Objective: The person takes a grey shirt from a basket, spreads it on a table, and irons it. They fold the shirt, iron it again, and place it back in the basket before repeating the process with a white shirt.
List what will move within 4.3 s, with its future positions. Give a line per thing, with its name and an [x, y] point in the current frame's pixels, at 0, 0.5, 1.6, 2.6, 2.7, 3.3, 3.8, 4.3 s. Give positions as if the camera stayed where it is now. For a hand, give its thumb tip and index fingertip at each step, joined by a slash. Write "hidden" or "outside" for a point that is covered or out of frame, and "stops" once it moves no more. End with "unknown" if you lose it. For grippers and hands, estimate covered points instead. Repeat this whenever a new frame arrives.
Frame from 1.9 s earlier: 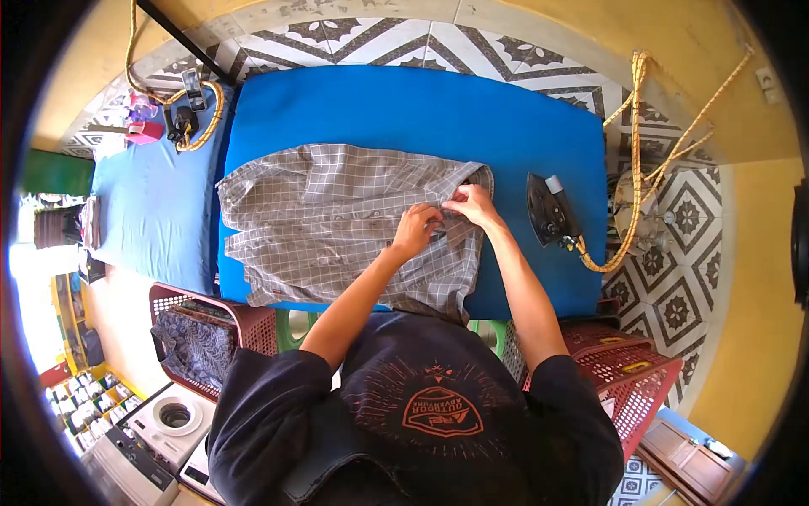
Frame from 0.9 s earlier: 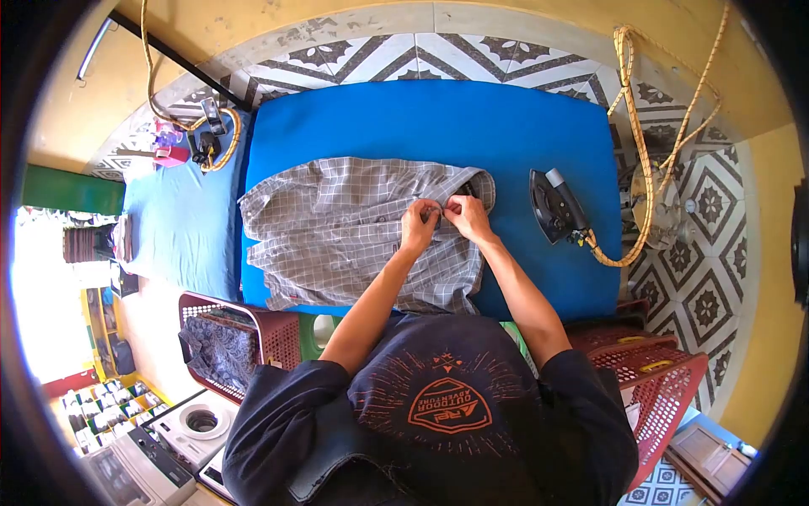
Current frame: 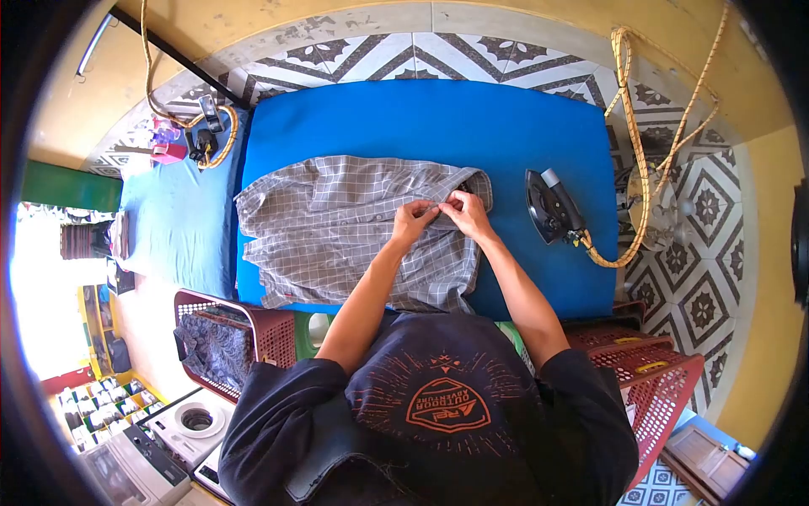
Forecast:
grey checked shirt: [365, 230] [363, 229] [354, 231] [345, 230] [343, 230] [349, 234] [342, 234] [337, 236]
left hand: [438, 210]/[433, 206] [431, 206]/[435, 207] [419, 231]/[420, 225] [417, 213]/[415, 207] [417, 211]/[415, 207] [393, 231]/[392, 226] [374, 233]/[374, 226] [374, 225]/[373, 218]
right hand: [439, 205]/[448, 207] [450, 214]/[452, 205] [421, 213]/[423, 216] [424, 207]/[427, 211] [420, 212]/[425, 211] [430, 211]/[429, 211] [384, 221]/[388, 221] [381, 225]/[388, 221]

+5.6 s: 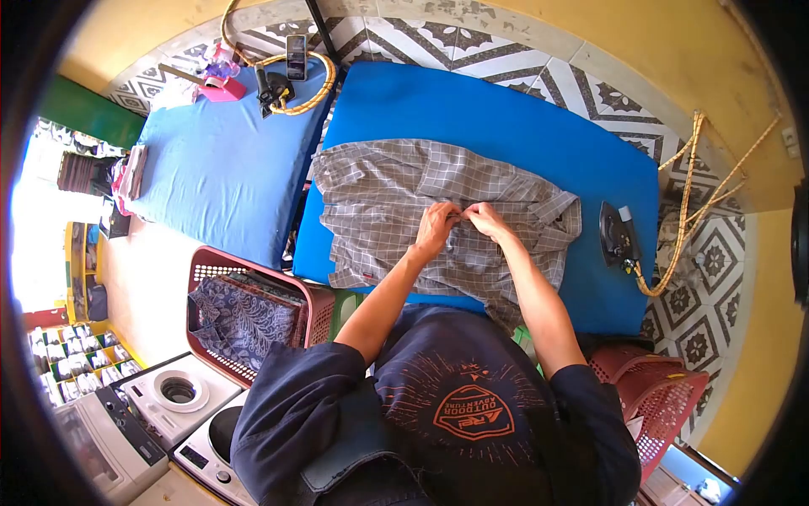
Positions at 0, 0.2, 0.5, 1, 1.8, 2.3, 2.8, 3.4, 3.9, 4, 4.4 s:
grey checked shirt: [439, 224] [438, 224] [438, 224] [439, 220] [440, 217] [439, 218] [444, 221] [441, 220] [462, 225] [460, 220] [526, 247]
left hand: [457, 218]/[458, 212] [457, 218]/[456, 212] [451, 227]/[452, 219] [410, 229]/[412, 224] [417, 214]/[414, 211] [375, 232]/[374, 226] [376, 218]/[376, 212] [382, 223]/[379, 218] [527, 175]/[527, 169] [529, 177]/[528, 170] [563, 117]/[565, 110]
right hand: [461, 213]/[461, 216] [457, 220]/[464, 216] [465, 219]/[464, 218] [416, 208]/[420, 211] [427, 210]/[425, 210] [385, 204]/[385, 209] [380, 210]/[382, 210] [388, 219]/[390, 215] [557, 269]/[568, 277] [557, 272]/[560, 281] [644, 309]/[648, 310]

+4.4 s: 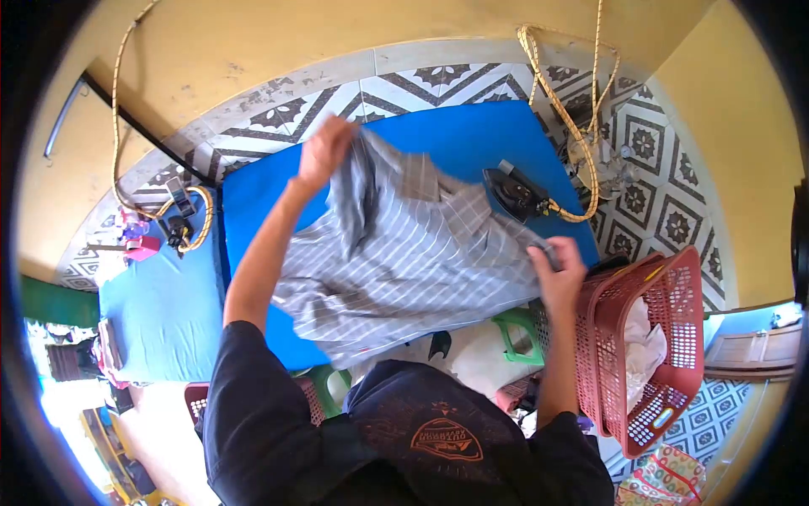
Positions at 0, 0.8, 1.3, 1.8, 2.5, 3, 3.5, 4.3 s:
grey checked shirt: [404, 259] [546, 177] [623, 145] [354, 191] [367, 221] [371, 229] [381, 239] [365, 225]
left hand: [352, 137]/[350, 130] outside outside [247, 126]/[255, 116] [282, 320]/[286, 323] [302, 331]/[305, 339] [351, 301]/[335, 287] [290, 190]/[282, 178]
right hand: [539, 247]/[547, 244] [762, 261]/[757, 255] unknown

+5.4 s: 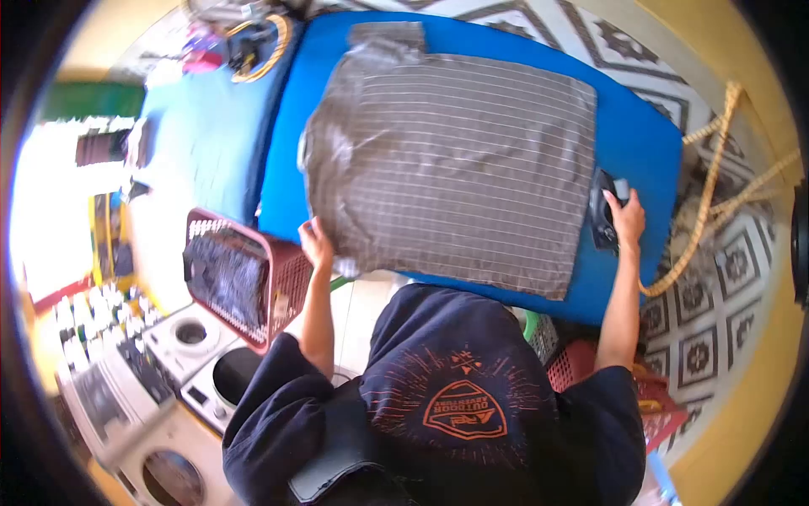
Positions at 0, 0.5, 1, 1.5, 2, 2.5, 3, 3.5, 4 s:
grey checked shirt: [455, 167] [449, 166] [438, 158] [444, 160] [444, 160] [442, 162] [449, 165] [444, 162] [440, 161]
black steam iron with yellow hose: [609, 211] [577, 251] [392, 229] [446, 217] [570, 240] [356, 154] [593, 194] [406, 117] [347, 100]
left hand: [317, 219]/[309, 221] [319, 229]/[320, 237] [311, 235]/[315, 241] [331, 202]/[321, 176] [328, 194]/[323, 173] [299, 155]/[301, 165] stops
right hand: [609, 193]/[630, 188] [564, 245]/[579, 231] [360, 238]/[371, 223] [413, 215]/[433, 201] [554, 226]/[571, 218] [325, 165]/[338, 151] [583, 168]/[608, 177] [374, 120]/[389, 106] [320, 108]/[331, 91]

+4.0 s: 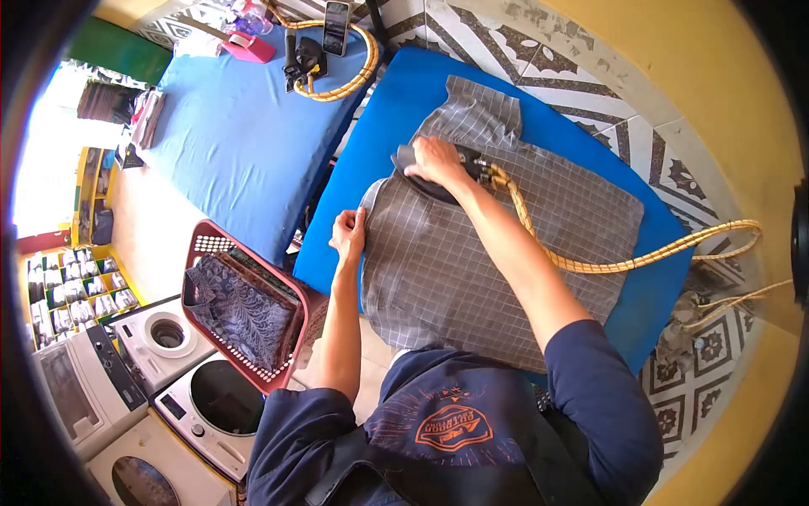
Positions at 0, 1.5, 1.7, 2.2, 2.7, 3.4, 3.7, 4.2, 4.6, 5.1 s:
grey checked shirt: [496, 243] [505, 246] [505, 246] [505, 246] [505, 246] [505, 246] [502, 248] [509, 228] [511, 221] [517, 225]
black steam iron with yellow hose: [439, 171] [575, 218] [624, 219] [567, 251] [612, 288] [603, 340] [625, 344] stops
left hand: [363, 209]/[360, 218] [477, 171]/[474, 143] unknown
right hand: [407, 171]/[422, 154] [570, 206]/[582, 204] [627, 196]/[639, 205] [565, 238]/[577, 237] [615, 272]/[628, 280] [608, 330]/[621, 329] [571, 374]/[582, 368] [612, 322]/[617, 316] [606, 310]/[619, 310] [573, 274]/[576, 268]

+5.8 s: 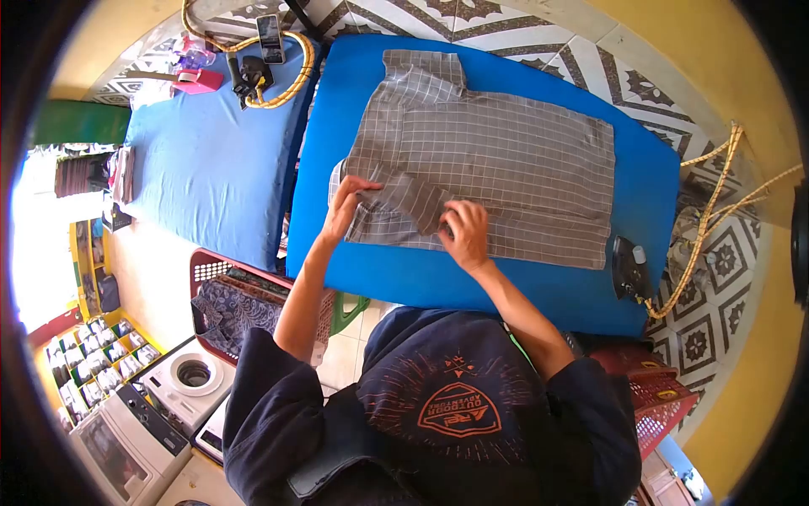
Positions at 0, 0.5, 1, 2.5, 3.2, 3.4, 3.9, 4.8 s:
grey checked shirt: [480, 173] [490, 174] [490, 174] [494, 174] [492, 204] stops
black steam iron with yellow hose: [631, 268] [631, 268] [626, 268] [639, 234] stops
left hand: [362, 189]/[367, 177] [425, 214]/[428, 192] [396, 232]/[387, 218] [390, 95]/[371, 79] [386, 176]/[376, 159] [380, 175]/[371, 174] [367, 194]/[366, 196] [369, 139]/[361, 134]
right hand: [445, 226]/[447, 219] [571, 237]/[589, 224] [626, 255]/[641, 247] [609, 135]/[610, 123] [614, 214]/[615, 202] [603, 224]/[603, 212] [602, 180]/[605, 171] [600, 166]/[604, 163]

